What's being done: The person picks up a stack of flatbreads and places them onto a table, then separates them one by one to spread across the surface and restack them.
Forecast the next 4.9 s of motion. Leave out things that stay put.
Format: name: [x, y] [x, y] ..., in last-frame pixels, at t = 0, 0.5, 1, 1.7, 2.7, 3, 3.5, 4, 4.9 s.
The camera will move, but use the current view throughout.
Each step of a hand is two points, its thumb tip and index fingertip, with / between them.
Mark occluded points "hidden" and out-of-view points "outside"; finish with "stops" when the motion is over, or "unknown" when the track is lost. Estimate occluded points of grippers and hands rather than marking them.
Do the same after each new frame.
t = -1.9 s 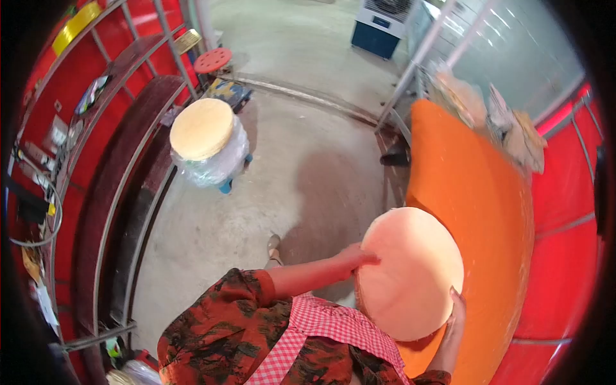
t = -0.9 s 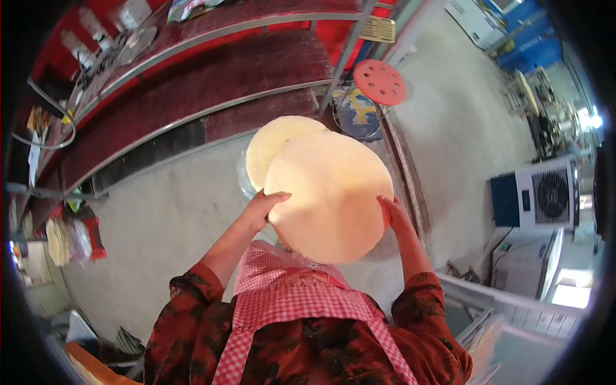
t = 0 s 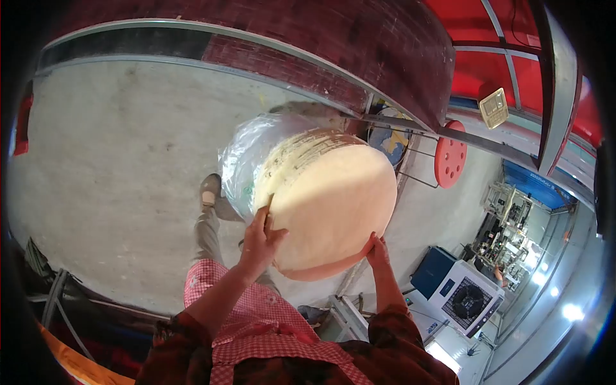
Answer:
left hand: [285, 232]/[274, 207] [252, 215]/[237, 195] [271, 236]/[250, 216] [202, 358]/[197, 351] unknown
right hand: [373, 235]/[371, 228] [376, 235]/[372, 230] [391, 238]/[371, 234] [295, 287]/[289, 269] [38, 283]/[39, 281] unknown

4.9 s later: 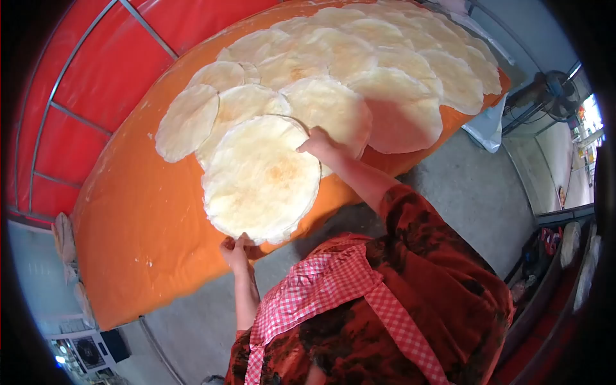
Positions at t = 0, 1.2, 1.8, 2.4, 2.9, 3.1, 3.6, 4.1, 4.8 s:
loose stack of flatbreads: [262, 178] [312, 124] [364, 106] [387, 104] [416, 88] [414, 75] [369, 86] [350, 98] [354, 111]
thin round flatbread: [241, 111] [241, 111] [241, 111] [241, 111] [241, 111] [241, 111] [241, 111] [241, 111] [243, 125]
left hand: [241, 236]/[231, 238] [287, 174]/[292, 176] [358, 149]/[348, 149] [381, 140]/[375, 144] [404, 123]/[392, 123] [393, 99]/[381, 97] [319, 107]/[319, 106] [335, 129]/[321, 124] [213, 134]/[196, 122]
right hand: [298, 146]/[306, 139] [349, 103]/[359, 98] [389, 83]/[386, 74] [417, 90]/[421, 88] [444, 65]/[432, 56] [449, 44]/[434, 29] [392, 49]/[385, 42] [405, 88]/[401, 88] [275, 105]/[278, 100]

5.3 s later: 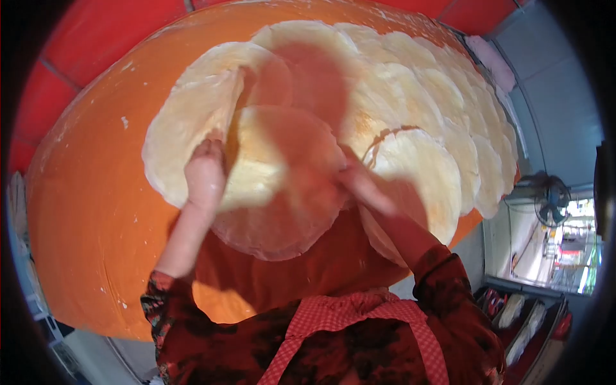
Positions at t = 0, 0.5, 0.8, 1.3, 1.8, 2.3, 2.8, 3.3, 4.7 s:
thin round flatbread: [279, 181] [287, 171] [412, 176] [406, 184] [406, 184] hidden hidden hidden hidden
thin round flatbread: [193, 130] [236, 92] [236, 92] [236, 92] [248, 104] [391, 197] [388, 191] [388, 191] hidden
thin round flatbread: hidden hidden [306, 153] [306, 153] [306, 153] [306, 153] [306, 153] [275, 30] [363, 210]
left hand: [219, 155]/[218, 143] [329, 218]/[317, 200] [233, 166]/[223, 156] [254, 133]/[250, 112] [277, 146]/[274, 133] [228, 134]/[219, 127] [231, 124]/[222, 121] stops
right hand: [330, 176]/[326, 154] [317, 158]/[315, 137] [465, 192]/[456, 173] [309, 97]/[311, 90] [292, 95]/[293, 82] [453, 183]/[457, 165] [291, 97]/[277, 84] outside [363, 57]/[366, 55]

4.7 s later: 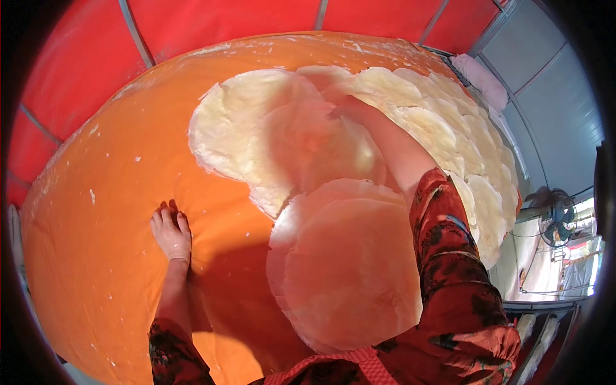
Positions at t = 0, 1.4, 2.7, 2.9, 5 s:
thin round flatbread: [322, 149] [352, 174] [351, 293] hidden hidden
thin round flatbread: [245, 123] hidden hidden [391, 276] [338, 308]
right hand: [328, 111]/[332, 108] [457, 41]/[420, 15] unknown

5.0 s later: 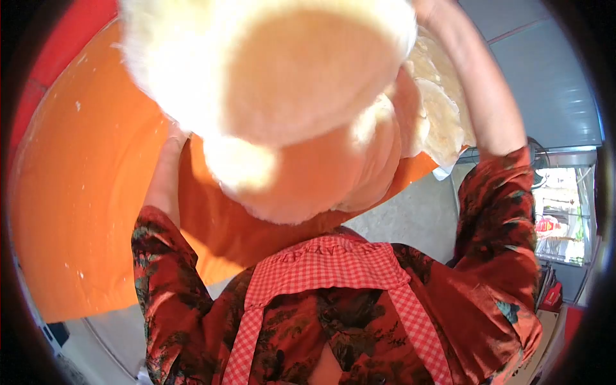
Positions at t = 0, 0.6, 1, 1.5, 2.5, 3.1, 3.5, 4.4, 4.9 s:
loose stack of flatbreads: [303, 168] [303, 168] [274, 123] [282, 122] [291, 71] [304, 123] [306, 121] [298, 124] [285, 137]
thin round flatbread: hidden [415, 117] [415, 117] [415, 117] [415, 117] [415, 117] [415, 117] [460, 126] [435, 122]

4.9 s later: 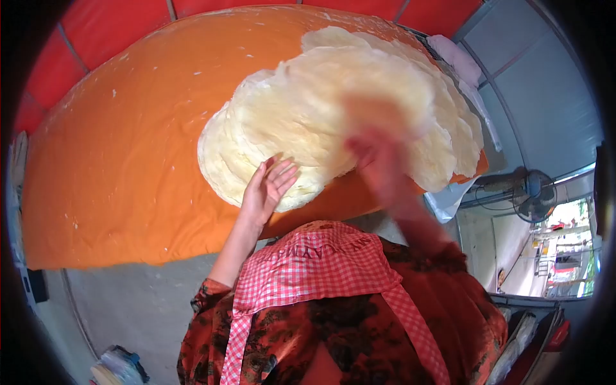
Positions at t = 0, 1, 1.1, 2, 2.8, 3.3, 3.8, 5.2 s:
thin round flatbread: [351, 101] [307, 123] [297, 128] hidden hidden hidden hidden hidden
thin round flatbread: hidden [291, 58] [309, 74] [309, 113] [304, 111] [302, 110] [296, 102] [287, 86]
left hand: [263, 162]/[277, 157] [284, 161]/[283, 159] [283, 162]/[282, 160] [285, 157]/[285, 152] [257, 151]/[249, 143] [265, 150]/[272, 148] [254, 150]/[248, 145] [294, 159]/[298, 144]
right hand: [370, 134]/[365, 128] [325, 78]/[313, 74] [325, 98]/[311, 91] [307, 159]/[302, 146] [305, 147]/[296, 142] [300, 151]/[294, 142] [304, 140]/[301, 139] [323, 80]/[316, 74]

